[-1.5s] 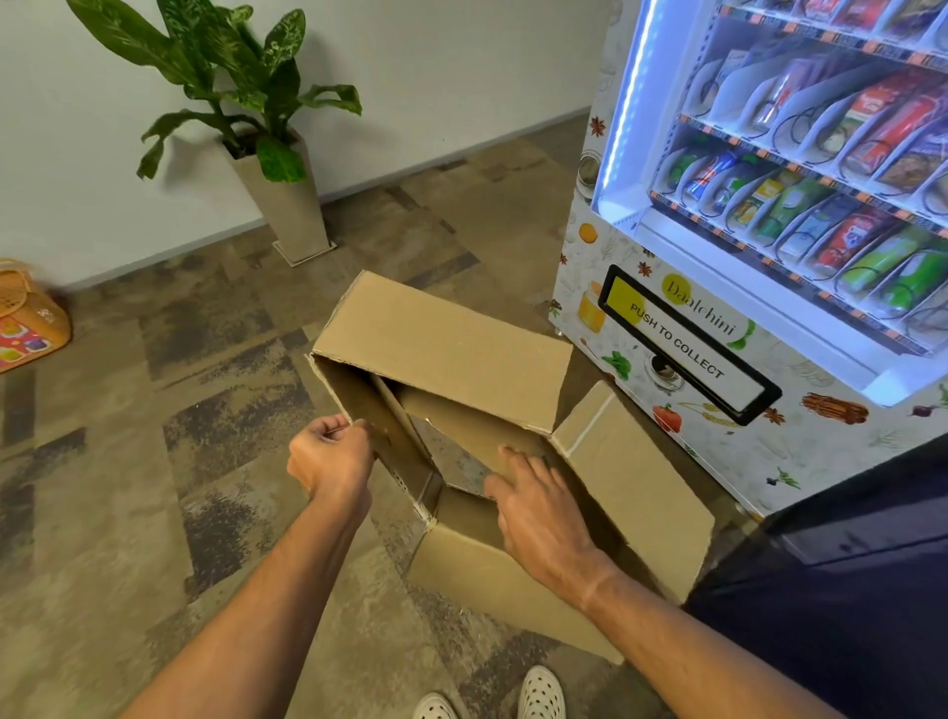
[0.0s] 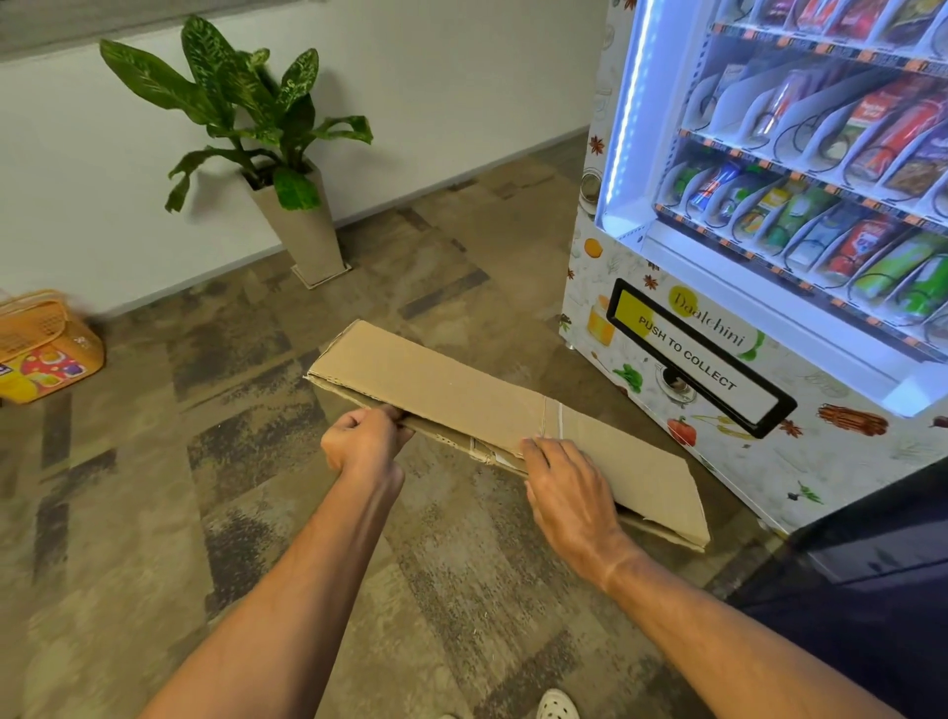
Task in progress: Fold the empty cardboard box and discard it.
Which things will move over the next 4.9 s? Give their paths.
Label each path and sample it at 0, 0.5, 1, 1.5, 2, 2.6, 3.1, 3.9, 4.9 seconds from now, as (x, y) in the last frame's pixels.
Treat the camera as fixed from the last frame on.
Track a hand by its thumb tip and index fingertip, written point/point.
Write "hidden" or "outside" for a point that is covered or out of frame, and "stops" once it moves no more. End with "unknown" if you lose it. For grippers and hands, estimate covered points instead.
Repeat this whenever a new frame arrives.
brown cardboard box: (496, 422) (519, 410) (568, 412) (622, 453) outside hidden hidden hidden hidden
left hand: (387, 421)/(387, 414) (422, 403)/(423, 400) (502, 389)/(519, 365) (580, 387)/(587, 381) outside unknown
right hand: (545, 512)/(530, 459) (574, 436)/(553, 420) (619, 431)/(605, 409) (668, 491)/(671, 462) outside unknown

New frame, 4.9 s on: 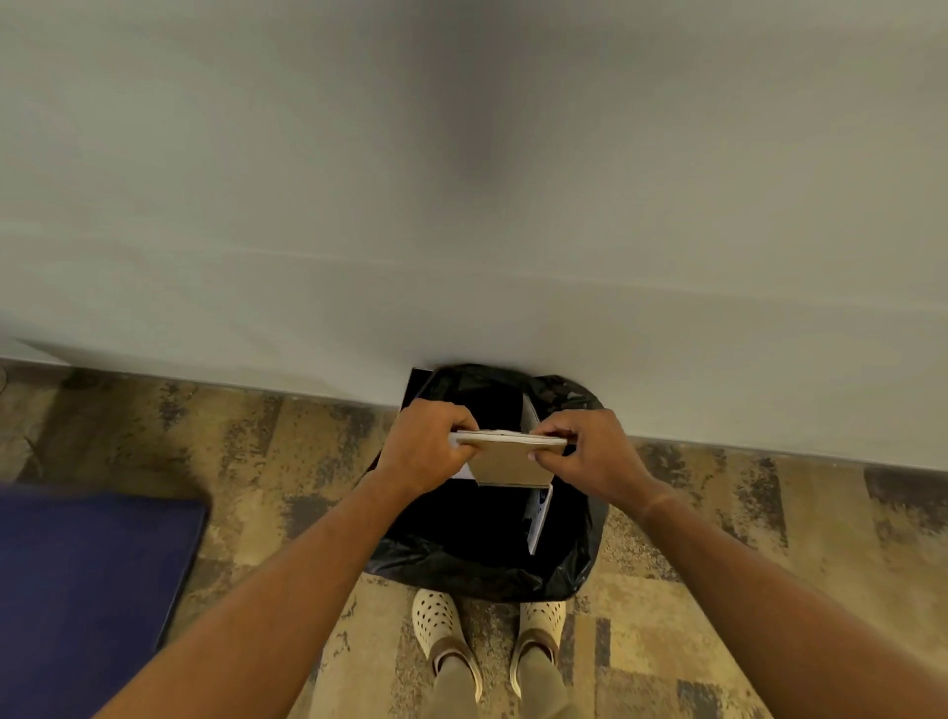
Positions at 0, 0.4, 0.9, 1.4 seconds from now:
brown cardboard box: (508, 460) (501, 466) (501, 474) (487, 478)
left hand: (481, 447)/(480, 435) (474, 470)/(477, 460) (478, 475)/(478, 461) (491, 499)/(465, 431)
right hand: (533, 453)/(527, 441) (524, 473)/(518, 457) (520, 475)/(516, 462) (499, 485)/(507, 438)

